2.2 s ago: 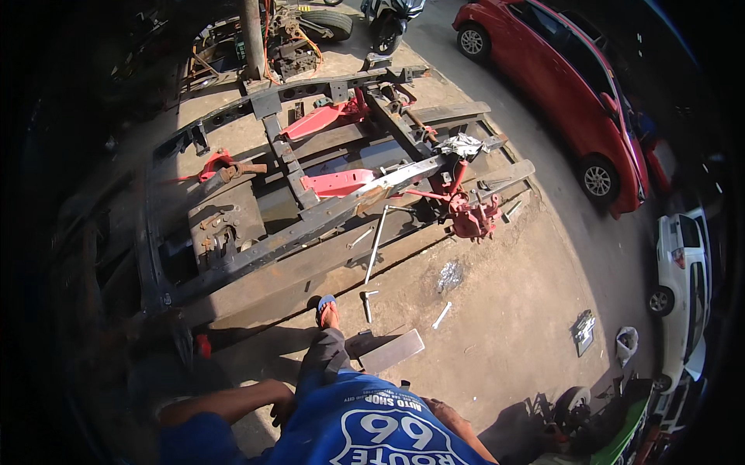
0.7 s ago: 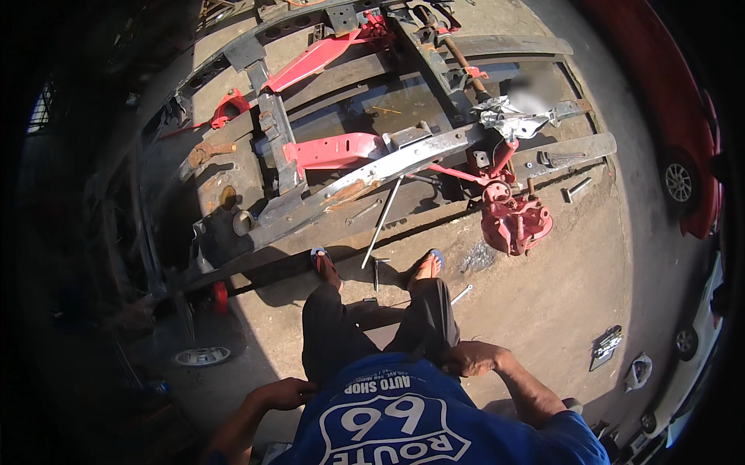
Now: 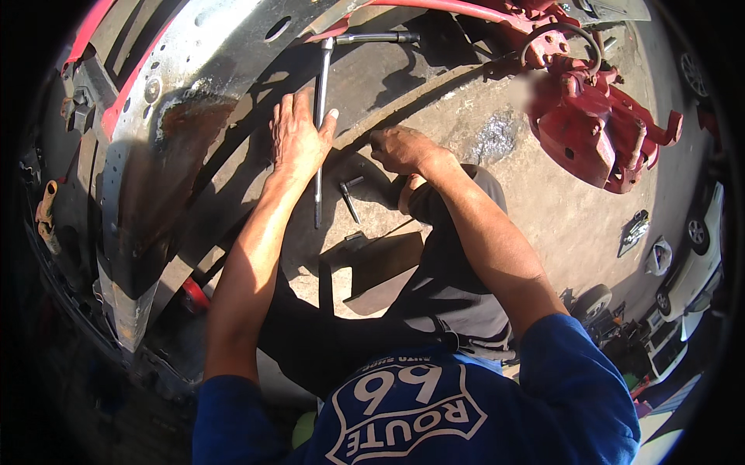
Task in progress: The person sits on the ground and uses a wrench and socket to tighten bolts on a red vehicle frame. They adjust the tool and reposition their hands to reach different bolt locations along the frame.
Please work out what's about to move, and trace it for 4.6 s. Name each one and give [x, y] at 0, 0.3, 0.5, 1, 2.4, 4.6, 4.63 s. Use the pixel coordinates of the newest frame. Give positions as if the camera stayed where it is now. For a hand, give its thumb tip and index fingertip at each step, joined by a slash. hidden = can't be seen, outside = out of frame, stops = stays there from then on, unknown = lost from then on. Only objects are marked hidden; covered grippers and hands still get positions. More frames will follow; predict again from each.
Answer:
long chrome socket wrench with extension: [320, 128] [320, 128] [316, 131] [325, 167] [412, 209] [443, 68] [444, 66]
left hand: [332, 115]/[307, 92] [332, 67]/[298, 49] [332, 47]/[305, 32] [329, 121]/[308, 93] [322, 85]/[313, 74] [332, 8]/[322, 11] [333, 8]/[323, 11]
right hand: [375, 155]/[378, 146] [374, 166]/[375, 152] [364, 165]/[363, 147] [362, 165]/[369, 147] [442, 231]/[451, 220] [488, 83]/[497, 83] [488, 80]/[497, 81]

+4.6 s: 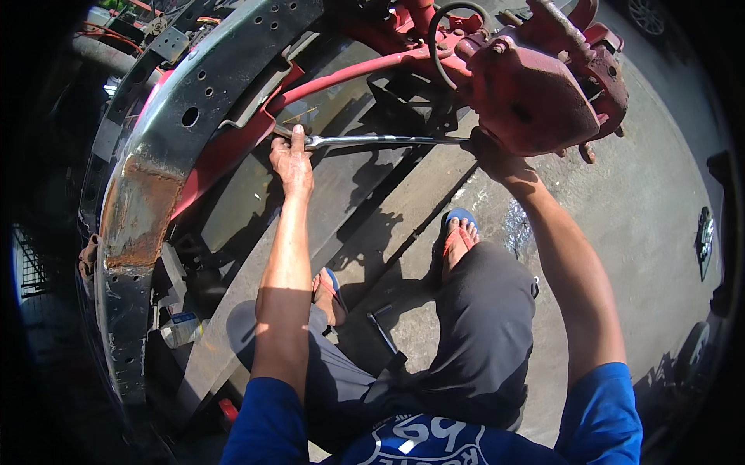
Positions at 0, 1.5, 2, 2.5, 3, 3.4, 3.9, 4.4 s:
long chrome socket wrench with extension: [393, 139] [381, 189] [390, 195] [371, 222] [282, 237] [331, 240] [380, 198] [393, 155]
left hand: [299, 126]/[296, 132] [283, 135]/[290, 131] [284, 144]/[307, 142] [294, 146]/[311, 142] [281, 133]/[303, 135] [293, 124]/[305, 140] [288, 119]/[301, 141] [288, 115]/[303, 139]
right hand: [461, 143]/[474, 142] [448, 236]/[463, 247] [446, 228]/[460, 252] [403, 278]/[426, 298] [263, 306]/[260, 317] [339, 308]/[348, 302] [440, 245]/[449, 240] [475, 169]/[477, 163]

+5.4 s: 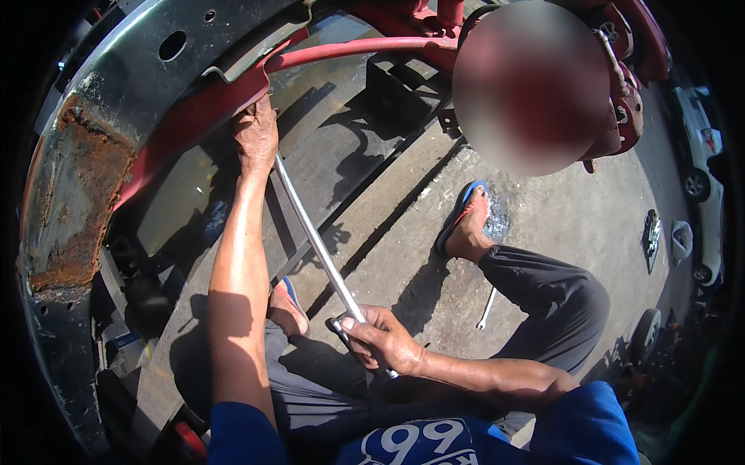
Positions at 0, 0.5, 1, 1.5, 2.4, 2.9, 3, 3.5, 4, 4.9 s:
long chrome socket wrench with extension: [322, 253] [296, 247] [373, 162] [373, 158] [376, 164] [384, 197] [372, 211] [340, 230] [312, 246] [342, 230]
left hand: [270, 96]/[268, 100] [272, 97]/[275, 129] [258, 89]/[261, 115] [259, 90]/[259, 112] [262, 89]/[260, 104] [266, 89]/[263, 108] [261, 87]/[260, 105] [271, 87]/[269, 115] [265, 89]/[270, 111] [261, 90]/[263, 112]
right hand: [338, 318]/[352, 336] [301, 318]/[306, 321] [439, 199]/[448, 193] [444, 180]/[452, 176] [452, 202]/[464, 199] [440, 245]/[455, 261] [427, 272]/[440, 283] [205, 332]/[202, 340] [322, 316]/[329, 328] [377, 290]/[395, 309]

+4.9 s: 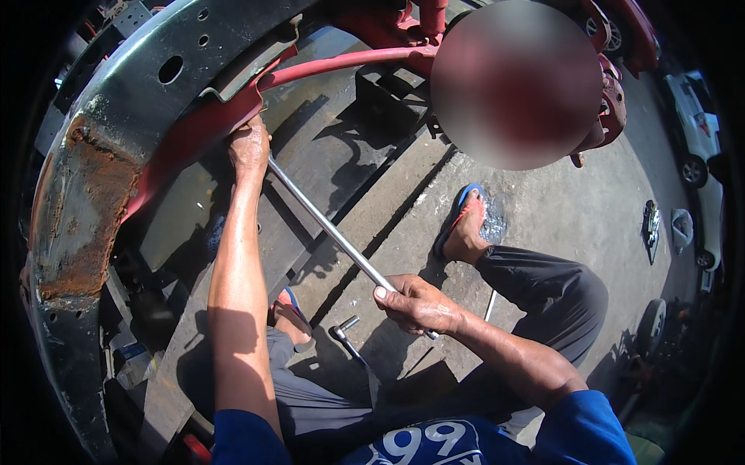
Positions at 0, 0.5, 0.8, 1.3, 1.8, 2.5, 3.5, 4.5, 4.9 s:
long chrome socket wrench with extension: [339, 238] [242, 242] [315, 256] [371, 173] [366, 221] [262, 261] [357, 228] [361, 222] [373, 152]
right hand: [376, 294]/[394, 313] [222, 337]/[226, 354] [332, 322]/[340, 332] [430, 204]/[442, 199] [417, 272]/[434, 284] [243, 351]/[252, 363] [409, 280]/[434, 300] [405, 275]/[420, 284] [443, 167]/[453, 164]

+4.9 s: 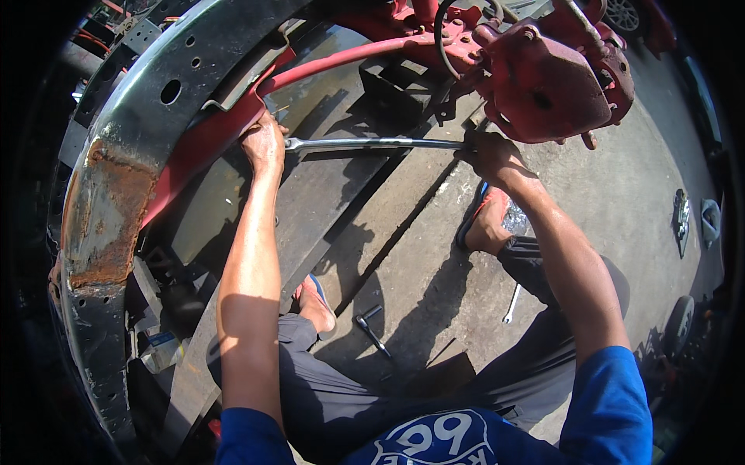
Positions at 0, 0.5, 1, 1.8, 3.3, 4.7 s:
long chrome socket wrench with extension: [384, 143] [391, 142] [369, 208] [381, 200] [379, 183] [317, 249]
left hand: [262, 104]/[270, 121] [261, 103]/[271, 118] [256, 99]/[258, 113] [290, 123]/[287, 128] [283, 117]/[291, 139] [285, 120]/[289, 139]
right hand: [457, 155]/[468, 151] [470, 155]/[478, 150] [418, 258]/[434, 257] [415, 240]/[432, 256] [444, 218]/[455, 217] [330, 303]/[331, 315]

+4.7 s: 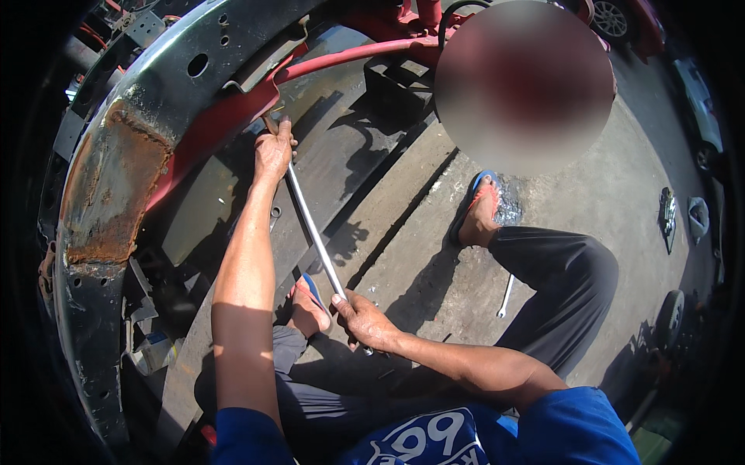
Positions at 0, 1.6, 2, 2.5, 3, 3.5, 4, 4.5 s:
long chrome socket wrench with extension: [318, 242] [379, 152] [375, 147] [284, 255] [373, 193] [378, 140] [371, 185] [394, 236]
left hand: [288, 115]/[290, 134] [276, 105]/[281, 128] [271, 104]/[268, 110] [277, 105]/[278, 120] [279, 99]/[288, 124] [268, 100]/[269, 108] [266, 97]/[268, 101] [308, 113]/[307, 142]
right hand: [331, 295]/[332, 309] [443, 167]/[450, 166] [428, 173]/[443, 172] [291, 305]/[291, 311] [424, 234]/[430, 232] [439, 149]/[441, 147] [417, 229]/[429, 227] [441, 287]/[447, 278]

